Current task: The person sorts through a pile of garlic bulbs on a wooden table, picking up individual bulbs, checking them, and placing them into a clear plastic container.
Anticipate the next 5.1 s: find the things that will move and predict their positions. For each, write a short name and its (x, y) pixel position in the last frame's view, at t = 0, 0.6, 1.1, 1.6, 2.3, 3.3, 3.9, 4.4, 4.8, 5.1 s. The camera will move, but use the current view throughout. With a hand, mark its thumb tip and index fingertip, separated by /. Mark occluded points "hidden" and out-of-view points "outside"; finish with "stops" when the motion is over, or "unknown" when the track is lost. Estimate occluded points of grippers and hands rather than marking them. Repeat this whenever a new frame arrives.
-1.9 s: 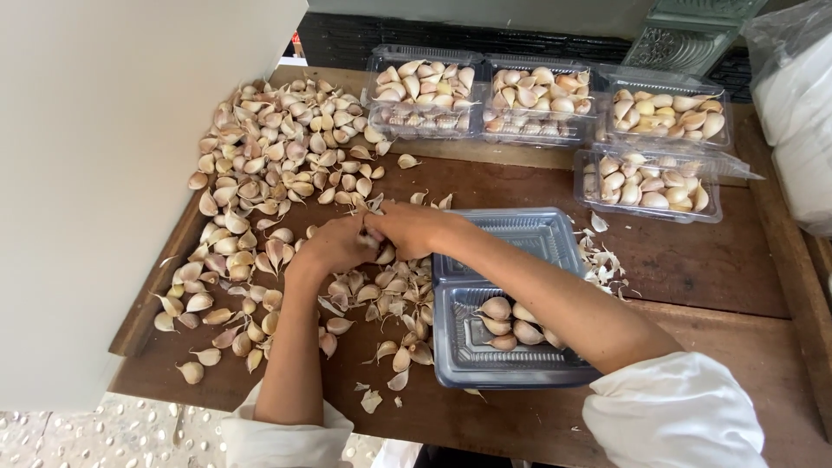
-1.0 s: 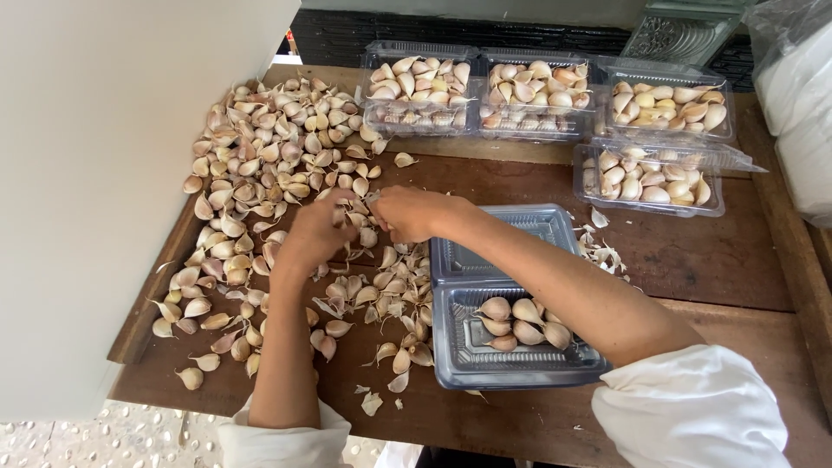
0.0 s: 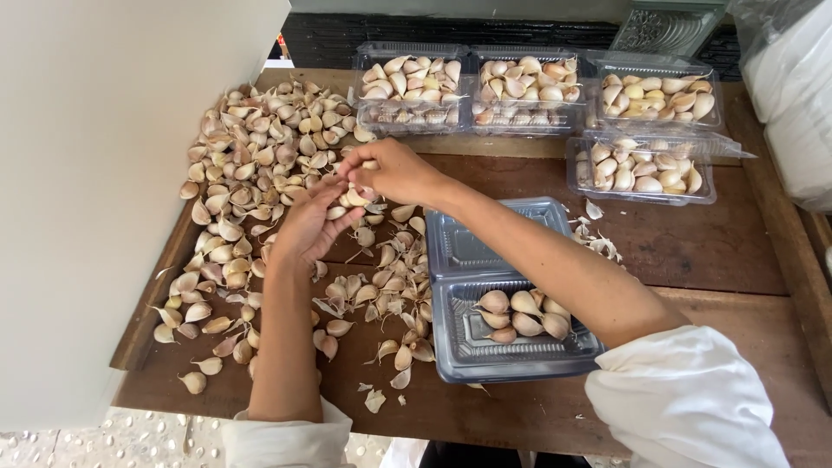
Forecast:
handful of garlic cloves: (341, 208) (336, 210) (355, 216) (364, 217) (356, 219) (358, 223) (363, 217) (370, 230) (365, 225) (363, 224)
large pale garlic clove: (360, 195) (356, 186) (373, 187) (381, 187) (368, 190) (380, 189) (387, 205) (389, 215) (381, 198) (380, 200)
left hand: (341, 188)/(350, 183) (339, 178)/(345, 193) (359, 185)/(370, 188) (376, 192)/(376, 180) (370, 201)/(366, 183) (379, 214)/(372, 195) (394, 225)/(380, 208) (397, 224)/(384, 214) (384, 212)/(372, 201) (378, 208)/(375, 193)
right hand: (350, 175)/(338, 174) (346, 170)/(336, 179) (367, 167)/(355, 179) (372, 147)/(352, 150) (377, 199)/(378, 193) (387, 198)/(389, 190) (393, 201)/(404, 207) (395, 208)/(405, 214) (397, 194)/(398, 202) (409, 180)/(405, 185)

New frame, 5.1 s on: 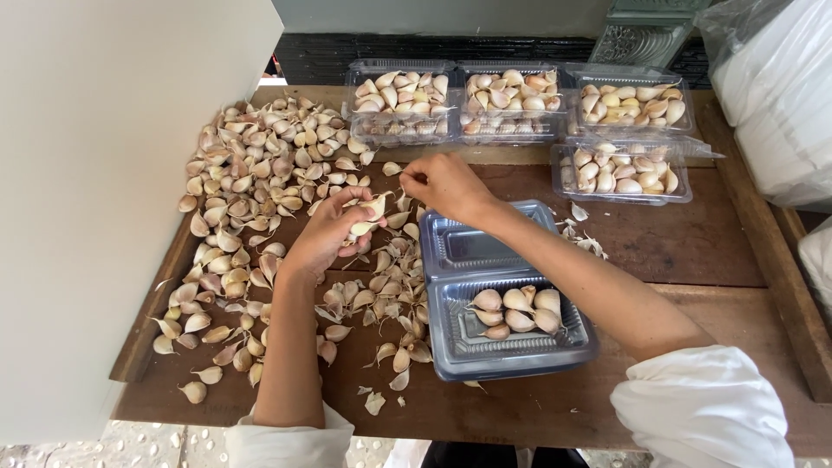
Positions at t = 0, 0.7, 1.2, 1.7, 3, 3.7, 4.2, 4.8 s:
left hand: (374, 212)/(371, 199) (377, 207)/(378, 200) (366, 193)/(369, 198) (374, 193)/(377, 209) (383, 200)/(378, 209) (372, 193)/(373, 208) (360, 189)/(362, 205) (374, 200)/(376, 204)
right hand: (403, 185)/(400, 191) (387, 207)/(391, 209) (395, 211)/(400, 212) (385, 214)/(389, 211) (384, 220)/(377, 206) (381, 209)/(377, 207) (417, 193)/(415, 187) (399, 210)/(392, 222)

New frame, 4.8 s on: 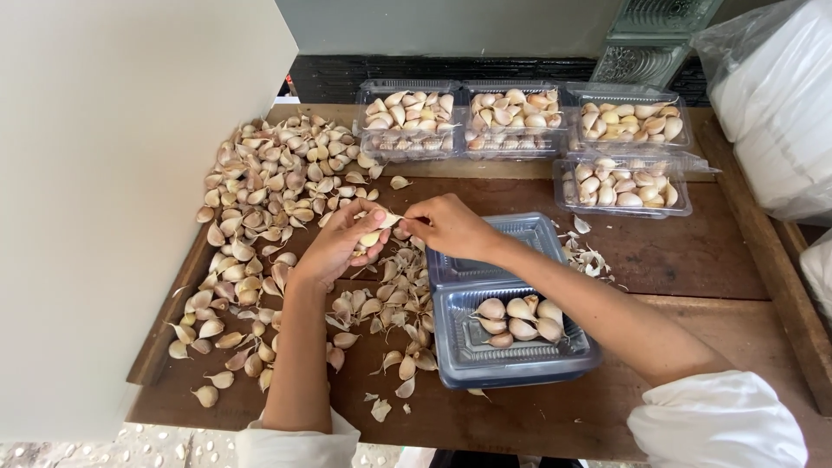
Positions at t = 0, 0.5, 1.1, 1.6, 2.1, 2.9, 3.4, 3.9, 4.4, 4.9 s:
left hand: (382, 212)/(384, 216) (377, 211)/(385, 211) (381, 215)/(392, 208) (393, 220)/(400, 205) (391, 222)/(400, 211) (383, 215)/(393, 210) (376, 211)/(388, 202) (382, 212)/(393, 209) (386, 216)/(395, 212) (372, 205)/(391, 200)
right hand: (406, 222)/(399, 234) (403, 217)/(392, 210) (398, 219)/(392, 202) (401, 220)/(394, 207) (403, 215)/(385, 203) (403, 220)/(397, 217) (397, 218)/(387, 201) (393, 220)/(382, 202) (398, 220)/(400, 219) (417, 228)/(409, 223)

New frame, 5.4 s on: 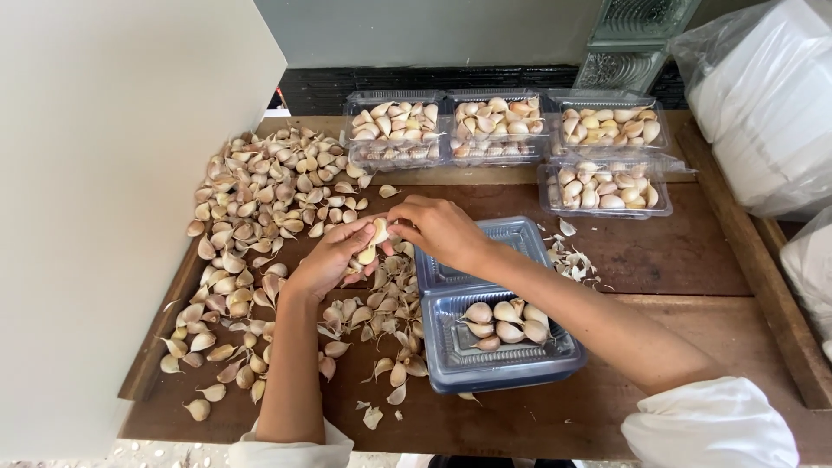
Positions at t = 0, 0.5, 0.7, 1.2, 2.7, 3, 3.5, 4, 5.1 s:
right hand: (396, 228)/(387, 218) (392, 238)/(388, 236) (384, 233)/(385, 222) (386, 239)/(386, 211) (404, 241)/(399, 242) (393, 245)/(384, 230) (395, 242)/(385, 225) (387, 238)/(380, 224) (397, 226)/(387, 224)

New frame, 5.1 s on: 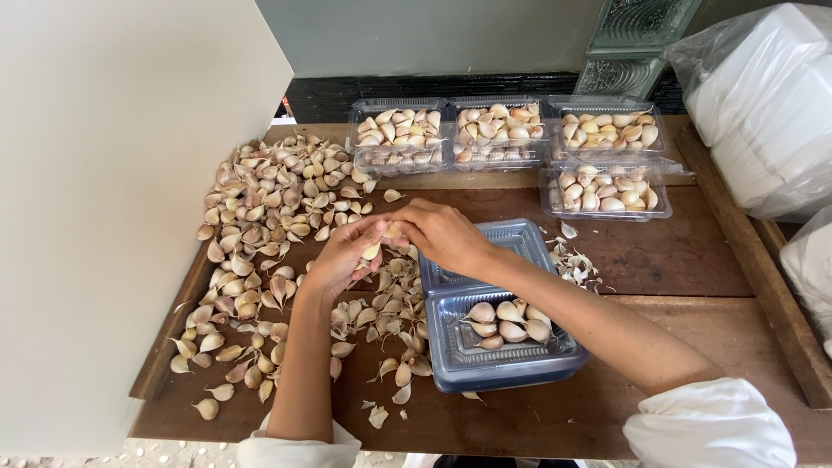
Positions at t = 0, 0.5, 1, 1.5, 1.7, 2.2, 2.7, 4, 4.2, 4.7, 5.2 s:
handful of garlic cloves: (369, 252) (374, 256) (399, 255) (450, 291) (459, 289) (450, 289) (440, 273) (399, 253) (410, 261) (440, 283) (443, 286)
small yellowish garlic clove: hidden hidden hidden (463, 288) (476, 291) (482, 280) (483, 272) (485, 283) (483, 288) (485, 282) (486, 291)
left hand: (387, 225)/(396, 216) (393, 231)/(398, 223) (429, 251)/(427, 243) (459, 296)/(479, 277) (472, 302)/(494, 277) (480, 292)/(497, 285) (474, 282)/(484, 271) (432, 244)/(431, 245) (404, 236)/(403, 244) (478, 282)/(478, 284) (475, 295)/(471, 298)
right hand: (402, 227)/(392, 225) (397, 245)/(390, 227) (432, 246)/(423, 231) (505, 296)/(486, 272) (509, 297)/(488, 268) (497, 265)/(479, 261) (493, 279)/(479, 268) (496, 296)/(483, 280) (491, 299)/(478, 282) stops

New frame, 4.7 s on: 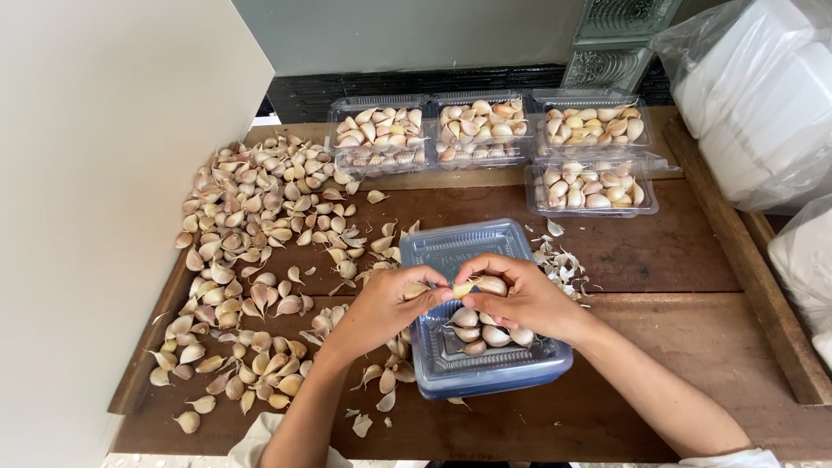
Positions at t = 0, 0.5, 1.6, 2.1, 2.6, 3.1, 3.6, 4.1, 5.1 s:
handful of garlic cloves: (415, 291) (419, 294) hidden (407, 311) (404, 313) (400, 315) (401, 323) (401, 323) (396, 336)
large pale garlic clove: (490, 285) (492, 291) (500, 314) (484, 324) (488, 315) (480, 313) (464, 315) (458, 318) (456, 333)
small yellowish garlic clove: (462, 289) (463, 298) (473, 316) (450, 314) (442, 317) (439, 317) (441, 329) (438, 336) (436, 335)
left hand: (454, 290)/(455, 291) (451, 303)/(448, 305) (469, 317)/(477, 305) (442, 312)/(448, 308) (439, 319)/(447, 308) (439, 320)/(449, 312) (433, 326)/(451, 324) (435, 326)/(448, 325) (414, 323)/(418, 327)
right hand: (472, 304)/(463, 284) (467, 310)/(457, 288) (478, 326)/(462, 309) (464, 332)/(446, 322) (462, 329)/(441, 320) (464, 326)/(464, 312) (462, 332)/(454, 320) (459, 331)/(452, 320) (463, 334)/(452, 332)

